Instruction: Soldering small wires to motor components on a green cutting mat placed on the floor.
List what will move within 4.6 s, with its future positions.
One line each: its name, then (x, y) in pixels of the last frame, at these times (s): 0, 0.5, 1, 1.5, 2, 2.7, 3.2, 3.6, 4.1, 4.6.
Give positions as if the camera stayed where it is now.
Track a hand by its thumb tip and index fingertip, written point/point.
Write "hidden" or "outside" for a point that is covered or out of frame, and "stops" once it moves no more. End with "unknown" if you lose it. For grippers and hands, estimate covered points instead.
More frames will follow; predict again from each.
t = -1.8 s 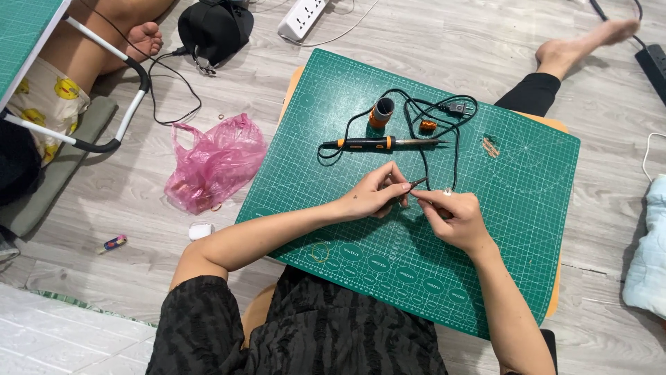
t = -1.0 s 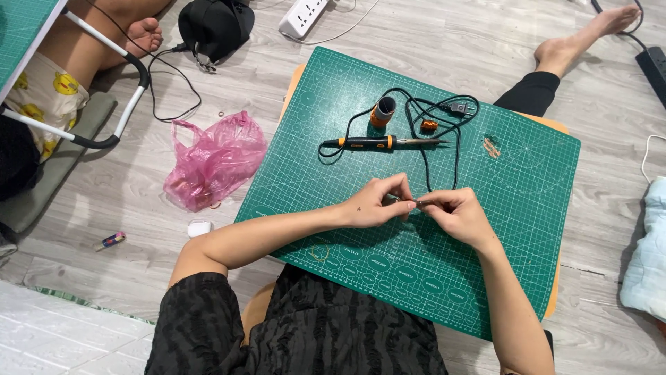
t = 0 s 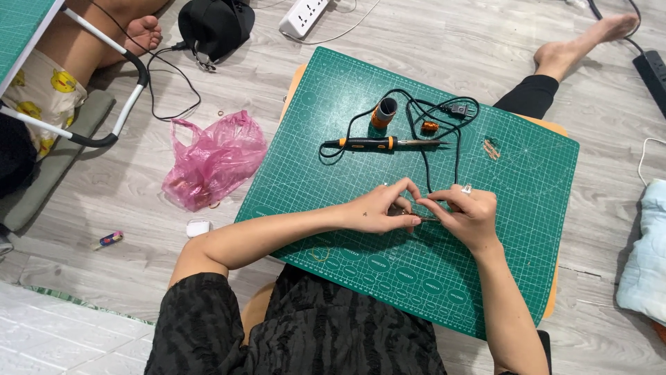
thin dark metal shaft with copper winding: (414, 217) (414, 212) (406, 187) (405, 189) (393, 148) (393, 150) (402, 181) (397, 171) (393, 160) (393, 159)
left hand: (416, 218)/(416, 202) (417, 216)/(419, 209) (407, 187)/(409, 185) (408, 192)/(408, 188) (388, 149)/(393, 146) (386, 149)/(394, 146) (399, 180)/(402, 181) (396, 174)/(399, 173) (390, 161)/(394, 161) (390, 158)/(393, 159)
right hand: (423, 196)/(429, 197) (429, 193)/(435, 197) (438, 188)/(431, 186) (452, 183)/(445, 180) (439, 193)/(424, 188) (430, 202)/(410, 199) (497, 178)/(475, 177) (509, 174)/(498, 165) (542, 178)/(529, 167) (593, 187)/(582, 171)

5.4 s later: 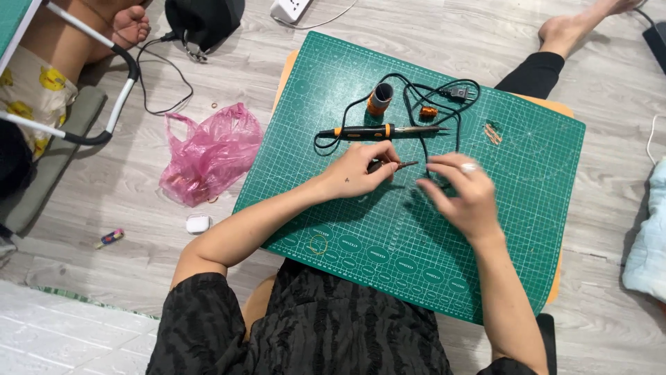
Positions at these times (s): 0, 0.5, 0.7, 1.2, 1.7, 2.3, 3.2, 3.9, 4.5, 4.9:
right hand: (425, 175)/(430, 167) (456, 160)/(454, 159) (481, 153)/(478, 151) (562, 147)/(559, 146) (598, 164)/(604, 159) (430, 171)/(425, 168) (484, 160)/(498, 137) (537, 151)/(535, 146) (434, 175)/(442, 145) (425, 179)/(422, 175)

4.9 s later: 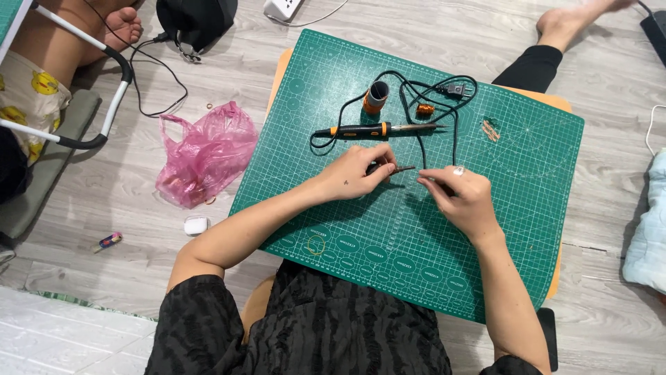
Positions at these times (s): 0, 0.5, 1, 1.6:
left hand: (391, 166)/(392, 170) (388, 164)/(394, 169) (386, 160)/(395, 164) (393, 179)/(395, 184)
right hand: (422, 177)/(419, 173) (404, 188)/(391, 184) (408, 196)/(387, 201) (413, 200)/(400, 198)

